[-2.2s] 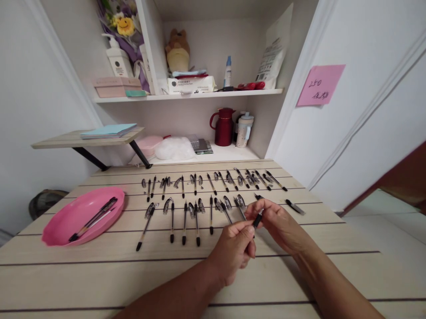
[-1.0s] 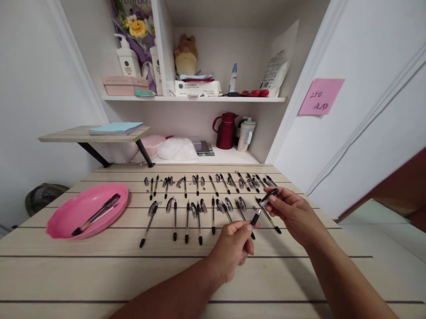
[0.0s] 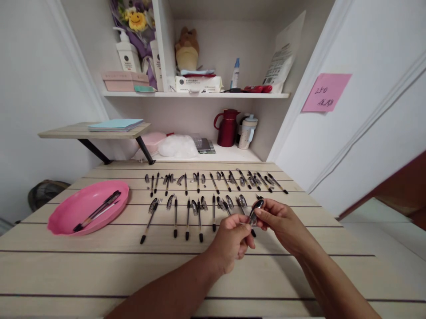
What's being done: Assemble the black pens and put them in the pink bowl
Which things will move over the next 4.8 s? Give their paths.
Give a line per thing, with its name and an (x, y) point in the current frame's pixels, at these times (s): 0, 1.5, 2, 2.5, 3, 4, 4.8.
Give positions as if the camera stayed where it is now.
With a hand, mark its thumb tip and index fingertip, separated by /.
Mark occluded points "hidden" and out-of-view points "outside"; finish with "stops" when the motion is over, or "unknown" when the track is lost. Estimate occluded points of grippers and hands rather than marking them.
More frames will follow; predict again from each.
black pen: (251, 221) (101, 206) (88, 216) hidden hidden hidden hidden
clear pen cap with black clip: (256, 209) (109, 200) hidden hidden hidden hidden hidden
black pen: (271, 218) (271, 218) (269, 215) (252, 233) (234, 229) (245, 215) (244, 214)
left hand: (252, 227)/(253, 226) (100, 195)/(104, 192) (232, 241)/(239, 235) (244, 212)/(246, 215) (239, 214)/(245, 217) (244, 218)/(250, 222) (244, 219)/(250, 223)
right hand: (254, 211)/(255, 213) (276, 208)/(277, 211) (269, 206)/(273, 211) (252, 228)/(258, 238) (256, 202)/(251, 202) (251, 201)/(249, 198) (250, 203)/(246, 196)

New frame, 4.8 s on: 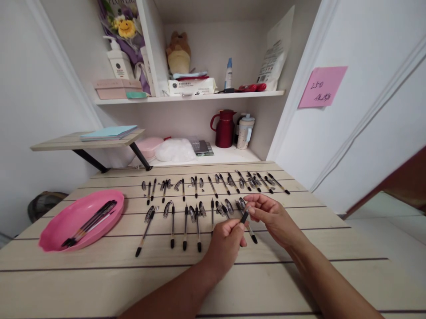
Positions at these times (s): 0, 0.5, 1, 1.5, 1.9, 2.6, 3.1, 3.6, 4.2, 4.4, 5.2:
black pen: (242, 222) (243, 221) (244, 220) (244, 220) (243, 220) (244, 221) (243, 221) (243, 221) (244, 220) (243, 220) (237, 209)
clear pen cap with black clip: hidden hidden hidden hidden hidden hidden (265, 204) (262, 196) (254, 200) (250, 205) (243, 198)
left hand: (244, 225)/(250, 229) (244, 226)/(251, 236) (244, 226)/(249, 238) (243, 225)/(250, 234) (242, 226)/(251, 231) (243, 227)/(251, 234) (243, 226)/(250, 228) (241, 229)/(249, 226) (242, 230)/(249, 229) (243, 233)/(249, 231) (234, 221)/(240, 215)
right hand: (249, 208)/(245, 200) (250, 212)/(248, 213) (250, 211)/(244, 208) (250, 211)/(246, 208) (252, 207)/(244, 207) (251, 209)/(246, 211) (264, 196)/(263, 200) (260, 199)/(264, 202) (252, 204)/(252, 202) (248, 209)/(249, 207) (259, 197)/(250, 200)

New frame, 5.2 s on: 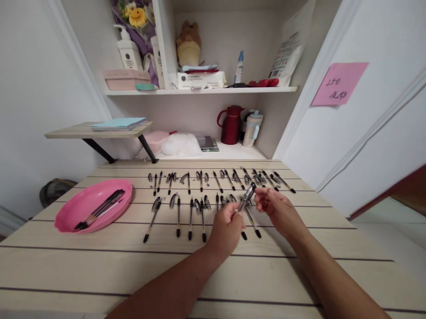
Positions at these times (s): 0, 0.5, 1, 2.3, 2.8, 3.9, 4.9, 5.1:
black pen: (243, 203) (153, 175) (102, 205) (99, 210) hidden hidden hidden hidden
clear pen cap with black clip: (249, 193) (165, 166) (111, 198) hidden hidden hidden hidden hidden
black pen: (252, 221) (252, 221) (252, 221) hidden (227, 209) (230, 217) (234, 218) (236, 217)
left hand: (239, 215)/(246, 209) (146, 187)/(150, 178) (95, 211)/(99, 209) (252, 225)/(250, 207) (228, 212)/(233, 209) (224, 226)/(223, 225) (229, 229)/(231, 226) (230, 230)/(232, 226)
right hand: (266, 192)/(256, 195) (255, 202)/(255, 207) (255, 205)/(256, 209) (254, 201)/(253, 203) (248, 202)/(248, 207) (249, 202)/(248, 197) (246, 205)/(244, 196) (251, 201)/(245, 195)

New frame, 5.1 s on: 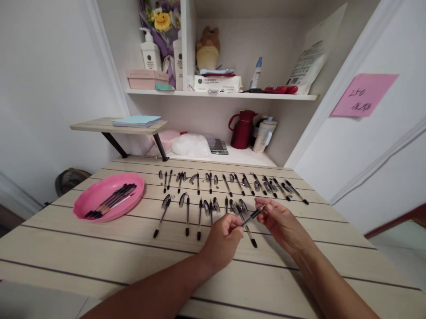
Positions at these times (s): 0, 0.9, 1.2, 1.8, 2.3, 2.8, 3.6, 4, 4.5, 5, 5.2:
small silver pen tip: (262, 208) (261, 212) (263, 209) (262, 208) (263, 209) (260, 212) (260, 210) (254, 209) (250, 211) (252, 213) (253, 214)
right hand: (265, 206)/(258, 200) (261, 211)/(262, 212) (266, 208)/(258, 204) (264, 211)/(257, 204) (262, 212)/(258, 207) (260, 212)/(262, 214) (260, 212)/(256, 209) (271, 203)/(261, 202) (261, 208)/(263, 211) (265, 202)/(263, 197) (263, 204)/(261, 199)

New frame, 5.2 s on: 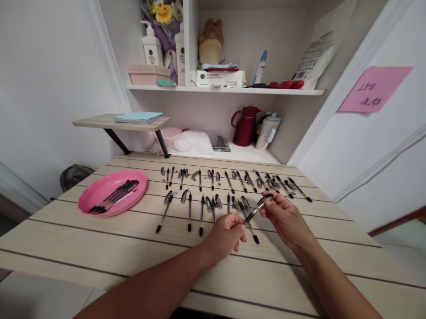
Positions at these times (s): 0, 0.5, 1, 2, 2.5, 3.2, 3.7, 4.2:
black pen: (246, 221) (247, 223) (244, 224) (120, 175) (117, 182) (111, 196) hidden hidden
clear pen cap with black clip: (264, 201) (257, 210) (253, 214) (131, 167) (127, 173) (121, 184) hidden hidden
black pen: (250, 227) (250, 227) (250, 227) (250, 227) (250, 227) (237, 231) (222, 228) (221, 228)
left hand: (245, 228)/(246, 228) (245, 232)/(247, 230) (245, 231)/(246, 229) (125, 176)/(127, 176) (137, 180)/(138, 175) (233, 211)/(233, 214) (226, 210)/(230, 217) (225, 213)/(230, 216)
right hand: (266, 201)/(264, 196) (256, 211)/(253, 206) (254, 217)/(248, 212) (254, 213)/(256, 221) unknown

